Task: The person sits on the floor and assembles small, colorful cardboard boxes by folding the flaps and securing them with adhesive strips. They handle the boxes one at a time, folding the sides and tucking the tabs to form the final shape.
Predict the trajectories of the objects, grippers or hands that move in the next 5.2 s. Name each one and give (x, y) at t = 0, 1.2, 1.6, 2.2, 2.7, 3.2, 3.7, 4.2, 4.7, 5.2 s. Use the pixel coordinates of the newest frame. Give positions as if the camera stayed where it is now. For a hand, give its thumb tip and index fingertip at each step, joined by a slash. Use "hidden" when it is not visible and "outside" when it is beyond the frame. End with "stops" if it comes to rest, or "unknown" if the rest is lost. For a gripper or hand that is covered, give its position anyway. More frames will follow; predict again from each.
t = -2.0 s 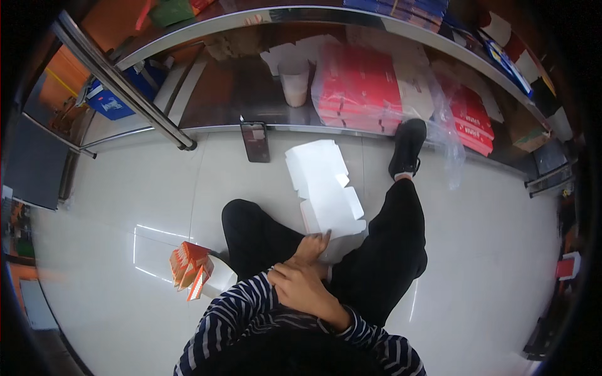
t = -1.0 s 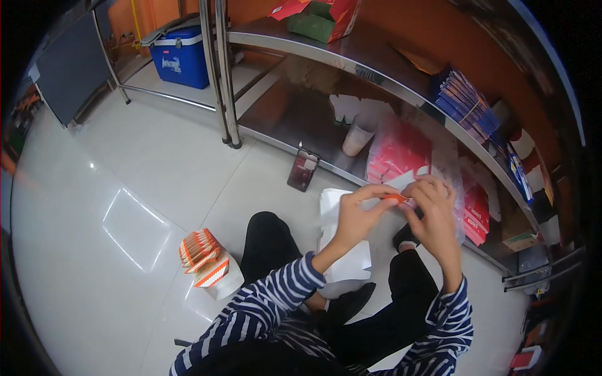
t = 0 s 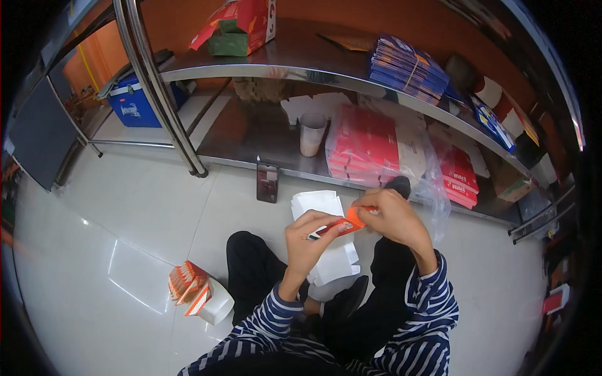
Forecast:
colorful cardboard burger box: (346, 224) (330, 208) (350, 211) (331, 233) (340, 227) (347, 225) (345, 225) (336, 226) (320, 232) (323, 198)
left hand: (341, 226)/(339, 218) (348, 243)/(347, 237) (321, 240)/(317, 223) (324, 234)/(317, 222) (319, 239)/(321, 232) (333, 248)/(336, 243) (330, 246)/(333, 241) (326, 246)/(314, 213) (294, 223)/(296, 222) (305, 220)/(303, 209)
right hand: (360, 212)/(359, 210) (357, 250)/(353, 241) (373, 229)/(370, 224) (340, 231)/(338, 219) (350, 230)/(347, 228) (344, 244)/(345, 238) (343, 248)/(345, 242) (345, 248)/(346, 240) (340, 225)/(341, 215) (320, 223)/(323, 214)

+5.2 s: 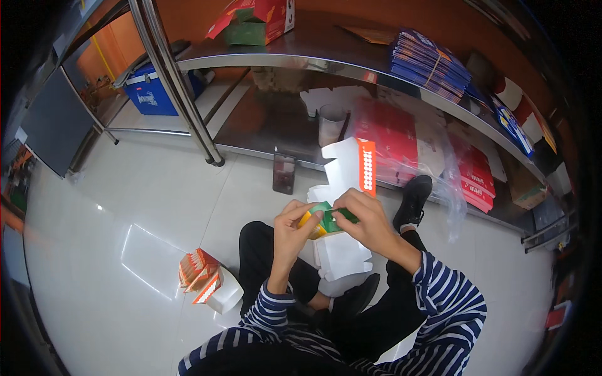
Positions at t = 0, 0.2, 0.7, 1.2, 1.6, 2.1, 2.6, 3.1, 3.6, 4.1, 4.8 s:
colorful cardboard burger box: (340, 193) (331, 182) (332, 179) (333, 179) (345, 179) (333, 174) (325, 214) (335, 214) (326, 197) (326, 195) (316, 199)
left hand: (320, 214)/(320, 203) (324, 223)/(325, 210) (329, 233)/(329, 213) (331, 240)/(331, 215) (333, 246)/(335, 224) (293, 205)/(279, 180) (318, 226)/(316, 217) (326, 222)/(322, 210) (319, 221)/(318, 217) (325, 225)/(323, 219) (334, 236)/(309, 200)
right hand: (336, 217)/(340, 209) (336, 224)/(336, 217) (345, 227)/(341, 221) (344, 227)/(340, 221) (337, 226)/(340, 215) (365, 210)/(365, 200) (344, 204)/(340, 186) (342, 198)/(341, 194) (340, 212)/(330, 209) (342, 218)/(332, 214) (336, 229)/(334, 223)

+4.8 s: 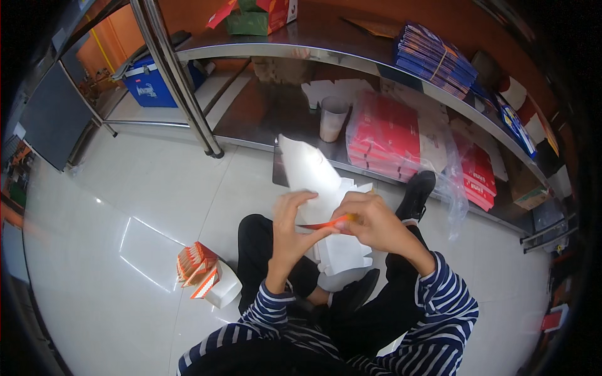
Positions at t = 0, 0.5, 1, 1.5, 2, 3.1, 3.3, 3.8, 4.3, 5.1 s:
colorful cardboard burger box: (318, 193) (313, 206) (306, 207) (323, 206) (320, 193) (340, 202) (324, 178) (331, 183) (341, 217) (363, 174)
left hand: (336, 231)/(311, 193) (313, 225)/(311, 208) (322, 225)/(318, 226) (329, 223)/(325, 223) (331, 219)/(329, 218) (334, 211)/(324, 165) (298, 206)/(283, 185) (302, 218)/(303, 201) (333, 200)/(329, 174) (322, 227)/(333, 207)
right hand: (339, 224)/(337, 217) (363, 199)/(359, 198) (342, 229)/(342, 220) (343, 235)/(342, 229) (347, 224)/(343, 218) (360, 214)/(356, 200) (363, 205)/(356, 195) (372, 179)/(363, 164) (339, 211)/(344, 201) (352, 232)/(347, 225)

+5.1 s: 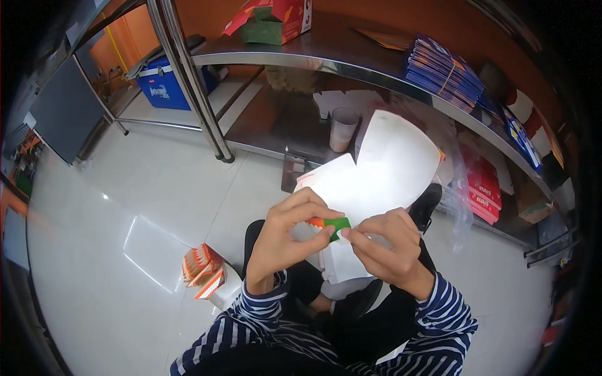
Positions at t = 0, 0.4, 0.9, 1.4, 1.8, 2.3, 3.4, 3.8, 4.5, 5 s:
colorful cardboard burger box: (369, 183) (367, 192) (365, 189) (376, 189) (371, 182) (387, 187) (319, 232) (305, 270) (243, 309) (242, 314)
left hand: (328, 234)/(338, 215) (329, 253)/(349, 225) (331, 249)/(346, 224) (336, 248)/(352, 221) (337, 241)/(348, 214) (339, 228)/(345, 208) (305, 216)/(301, 210) (261, 302)/(233, 258) (213, 292)/(203, 271) (213, 287)/(204, 275)
right hand: (356, 240)/(351, 232) (357, 242)/(352, 233) (353, 236)/(354, 226) (354, 238)/(358, 232) (356, 233)/(355, 224) (354, 225)/(357, 216) (354, 198)/(350, 188) (347, 242)/(330, 240) (274, 294)/(261, 295) (271, 300)/(255, 301)

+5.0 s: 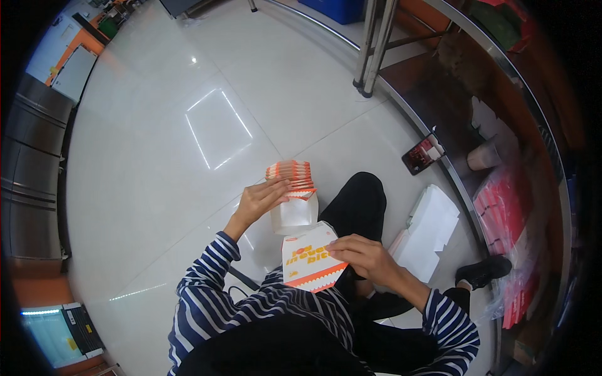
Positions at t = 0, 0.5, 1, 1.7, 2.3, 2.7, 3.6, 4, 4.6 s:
colorful cardboard burger box: (313, 258) (296, 222) (292, 217) (284, 204) (291, 198) (286, 194) (306, 208) stops
colorful cardboard burger box: (425, 235) (425, 235) (425, 235) (425, 235) (425, 235) (425, 235) (420, 237) (433, 242) (462, 260)
left hand: (286, 202)/(287, 185) (285, 188)/(291, 183) (283, 192)/(297, 188) (278, 194)/(293, 182) (292, 207)/(298, 174) (278, 194)/(280, 162) (374, 257)/(383, 251) (415, 270)/(430, 253) (457, 292)/(465, 245)
right hand: (345, 258)/(332, 251) (331, 225)/(322, 220) (324, 216)/(316, 208) (275, 231)/(282, 219) (271, 214)/(278, 202) (271, 217)/(274, 210) (397, 268)/(402, 266) (433, 282)/(435, 282) (470, 291)/(480, 287)

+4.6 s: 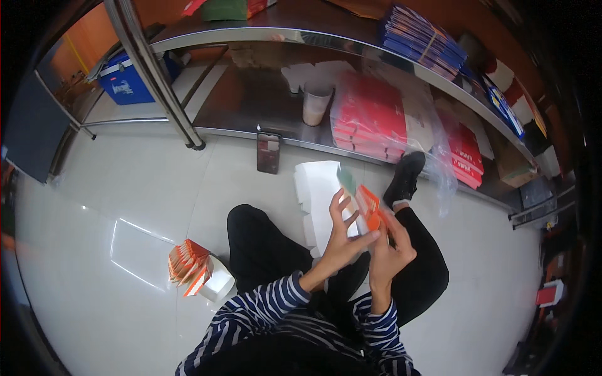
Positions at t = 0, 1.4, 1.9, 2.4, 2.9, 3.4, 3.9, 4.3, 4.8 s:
colorful cardboard burger box: (362, 202) (350, 200) (360, 176) (340, 177) (360, 172) (365, 195) (346, 196) stops
left hand: (374, 233)/(348, 193) (347, 191)/(339, 180) (340, 204)/(342, 198) (321, 196)/(324, 189) (331, 197)/(332, 190) (339, 206)/(339, 205) (353, 219)/(357, 217) stops
right hand: (384, 222)/(390, 212) (379, 167)/(377, 154) (355, 198)/(362, 191) (331, 204)/(338, 189) (347, 187)/(356, 171) (370, 196)/(365, 187) (376, 212)/(371, 204) (380, 217)/(371, 210) (378, 221)/(365, 208)

